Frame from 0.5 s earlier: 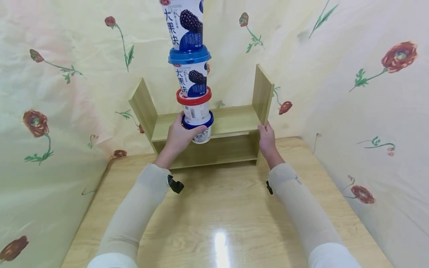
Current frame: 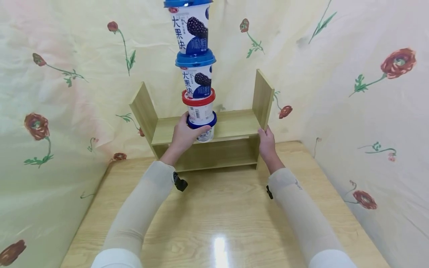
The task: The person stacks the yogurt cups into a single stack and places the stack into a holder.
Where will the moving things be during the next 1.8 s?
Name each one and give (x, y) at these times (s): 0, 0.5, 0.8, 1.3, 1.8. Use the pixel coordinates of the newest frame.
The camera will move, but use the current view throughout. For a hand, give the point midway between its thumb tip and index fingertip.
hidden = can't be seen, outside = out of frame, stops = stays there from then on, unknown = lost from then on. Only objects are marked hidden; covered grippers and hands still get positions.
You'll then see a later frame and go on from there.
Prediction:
stack of four yogurt cups: (196, 73) (203, 68) stops
left hand: (208, 117) (213, 111) (214, 108) stops

